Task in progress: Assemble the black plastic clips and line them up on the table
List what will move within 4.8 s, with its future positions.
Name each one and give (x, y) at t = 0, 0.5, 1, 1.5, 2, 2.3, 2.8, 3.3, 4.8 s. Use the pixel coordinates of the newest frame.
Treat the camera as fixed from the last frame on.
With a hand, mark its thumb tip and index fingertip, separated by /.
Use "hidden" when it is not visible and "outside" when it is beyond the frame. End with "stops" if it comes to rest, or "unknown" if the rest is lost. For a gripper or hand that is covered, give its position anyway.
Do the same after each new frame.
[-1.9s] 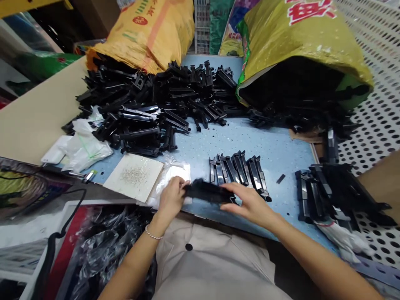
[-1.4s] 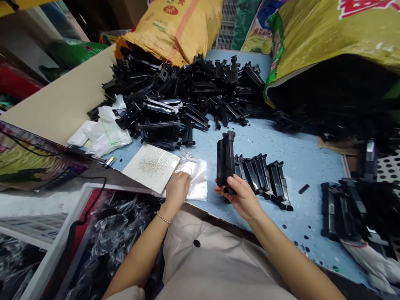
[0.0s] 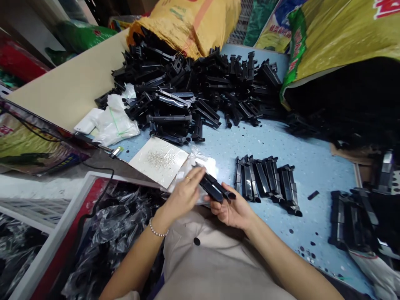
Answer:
black plastic clip: (213, 187) (159, 235) hidden hidden hidden hidden hidden hidden hidden
black plastic clip: (242, 177) (242, 177) (242, 177) (244, 178) (222, 173) (215, 198) (179, 216) hidden hidden
black plastic clip: (258, 178) (258, 178) (258, 178) (258, 178) (258, 178) (258, 178) (258, 178) (247, 181) (221, 193)
small clear plastic bag: (196, 173) (163, 235) hidden hidden hidden hidden hidden hidden hidden
small clear plastic bag: hidden (198, 179) (198, 179) (199, 175) (199, 175) (200, 172) (176, 207) hidden hidden
left hand: (196, 190)/(207, 169) (157, 221)/(167, 215) (171, 222)/(166, 228) (206, 184)/(203, 187) (192, 185)/(201, 183) (193, 186)/(202, 167) (181, 231)/(189, 211) (163, 215)/(160, 219) (202, 201)/(214, 178)
right hand: (222, 185)/(211, 201) (230, 195)/(223, 192) (244, 191)/(245, 175) (245, 188)/(238, 184) (224, 182)/(223, 177) (222, 204)/(219, 207) (218, 204)/(210, 195) (255, 187)/(256, 174) (216, 194)/(211, 199)

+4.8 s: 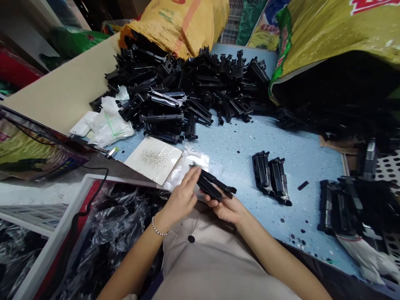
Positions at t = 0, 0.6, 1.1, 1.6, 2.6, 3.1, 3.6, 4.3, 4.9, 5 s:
black plastic clip: (262, 172) (260, 173) (237, 171) (219, 166) (216, 194) (114, 224) hidden hidden hidden hidden
black plastic clip: (279, 180) (279, 180) (279, 180) (279, 180) (279, 180) (279, 180) (256, 175) (229, 161) (224, 154) (224, 150)
small clear plastic bag: hidden (192, 173) (192, 173) (192, 170) (191, 172) (114, 221) hidden hidden hidden hidden
left hand: (194, 194)/(204, 171) (107, 242)/(97, 249) (191, 195)/(190, 190) (206, 182)/(199, 184) (196, 196)/(208, 174) (120, 218)/(122, 219) (156, 225)/(152, 230) (199, 178)/(197, 179) (196, 176)/(191, 180) (195, 174)/(192, 181)
right hand: (208, 187)/(204, 192) (260, 162)/(248, 155) (250, 172)/(244, 167) (217, 184)/(212, 186) (219, 200)/(213, 210) (266, 172)/(250, 164) (267, 177)/(262, 172) (233, 177)/(228, 174) (225, 171)/(220, 172) (222, 170)/(219, 171)

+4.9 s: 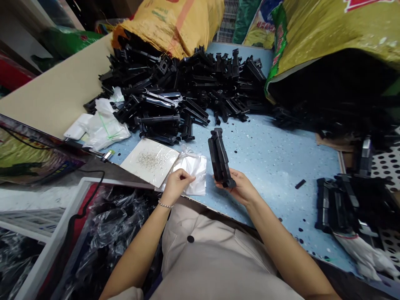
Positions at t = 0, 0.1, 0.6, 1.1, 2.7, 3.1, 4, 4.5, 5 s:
black plastic clip: (220, 157) (219, 154) (207, 151) (216, 152) hidden hidden hidden hidden hidden
black plastic clip: hidden hidden hidden hidden (238, 101) (247, 118) (266, 176) (256, 186) (267, 198)
left hand: (193, 177)/(189, 182) (193, 176)/(190, 183) (175, 179)/(185, 177) (197, 179)/(189, 173) unknown
right hand: (222, 173)/(217, 173) (219, 172)/(216, 172) (206, 166)/(205, 167) (216, 168)/(216, 169) (237, 116)/(237, 106) (247, 125)/(246, 120) (246, 179)/(237, 184) (251, 127)/(244, 123) (251, 135)/(244, 131)

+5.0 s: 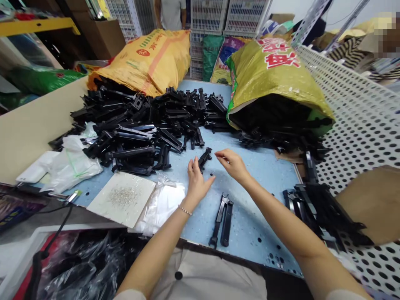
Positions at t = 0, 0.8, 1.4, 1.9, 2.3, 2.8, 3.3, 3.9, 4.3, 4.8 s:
black plastic clip: (204, 158) (201, 151) (194, 201) (188, 195) (210, 219) (216, 223) stops
black plastic clip: hidden hidden hidden (197, 141) (196, 136) (193, 187) (196, 207) (203, 216) (225, 224) (225, 224)
black plastic clip: hidden hidden hidden hidden hidden (170, 141) (170, 141) (170, 143) (176, 140) (196, 200)
left hand: (211, 179)/(199, 161) (200, 176)/(198, 170) (201, 193)/(201, 193) (196, 188)/(192, 182) (208, 207)/(206, 195) (192, 177)/(193, 170) (203, 191)/(202, 188) (206, 203)/(201, 190) (193, 191)/(191, 181) (205, 193)/(203, 188)
right hand: (219, 161)/(213, 157) (209, 151)/(204, 149) (202, 175)/(202, 176) (198, 224)/(197, 220) (196, 142)/(199, 140) (213, 185)/(210, 196) (210, 180)/(209, 189) (183, 153)/(182, 150) (184, 148)/(183, 147) (208, 183)/(207, 178)

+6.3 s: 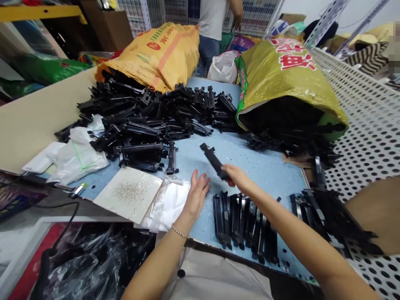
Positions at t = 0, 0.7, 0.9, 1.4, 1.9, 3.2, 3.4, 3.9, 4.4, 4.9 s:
black plastic clip: (267, 238) (267, 238) (267, 238) (268, 222) (258, 204) stops
black plastic clip: (222, 218) (222, 218) (222, 218) (222, 218) (222, 218) (222, 218) (222, 218) (222, 218) (206, 196) (211, 182)
black plastic clip: (214, 162) (206, 205) (210, 207) (219, 211) (214, 214) (192, 221) (186, 223) (154, 235) hidden hidden
small clear plastic bag: (169, 205) (169, 205) (169, 205) (169, 205) (169, 205) (174, 202) (172, 203) (159, 217) hidden hidden
left hand: (201, 178)/(201, 172) (210, 189)/(204, 179) (210, 191)/(204, 180) (214, 194)/(212, 192) (202, 205)/(194, 193) (164, 211)/(170, 192) (167, 223)/(178, 199) (160, 259)/(169, 234) outside (182, 206)/(181, 211)
right hand: (220, 168)/(221, 176) (217, 201)/(218, 208) (214, 221)/(218, 228) (264, 212)/(265, 200) (214, 233)/(210, 213) (204, 213)/(188, 229) (196, 213)/(181, 235) (193, 228)/(181, 217) (216, 189)/(207, 187) (212, 196)/(207, 196)

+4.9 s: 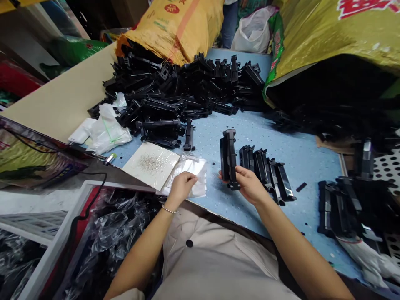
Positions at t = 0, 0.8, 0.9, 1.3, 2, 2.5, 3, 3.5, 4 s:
black plastic clip: (248, 159) (248, 159) (248, 159) (248, 159) (248, 159) (248, 159) (228, 164) (225, 167) (216, 165)
black plastic clip: (229, 158) (211, 153) (212, 153) (215, 153) (204, 188) (170, 188) hidden hidden hidden
small clear plastic bag: (189, 176) (189, 176) (189, 177) (190, 175) (190, 173) (171, 181) hidden hidden hidden
left hand: (197, 180)/(196, 184) (195, 181)/(195, 184) (195, 181)/(195, 184) (193, 179)/(188, 179) (183, 178)/(189, 163) (168, 213)/(176, 196) (153, 230)/(143, 237) (200, 181)/(197, 185) (185, 183)/(189, 182)
right hand: (229, 171)/(224, 171) (211, 165)/(209, 166) (211, 165)/(208, 167) (213, 165)/(210, 167) (212, 195)/(207, 200) (222, 181)/(211, 176) (241, 160)/(233, 156) (226, 181)/(219, 179) (219, 178)/(216, 179)

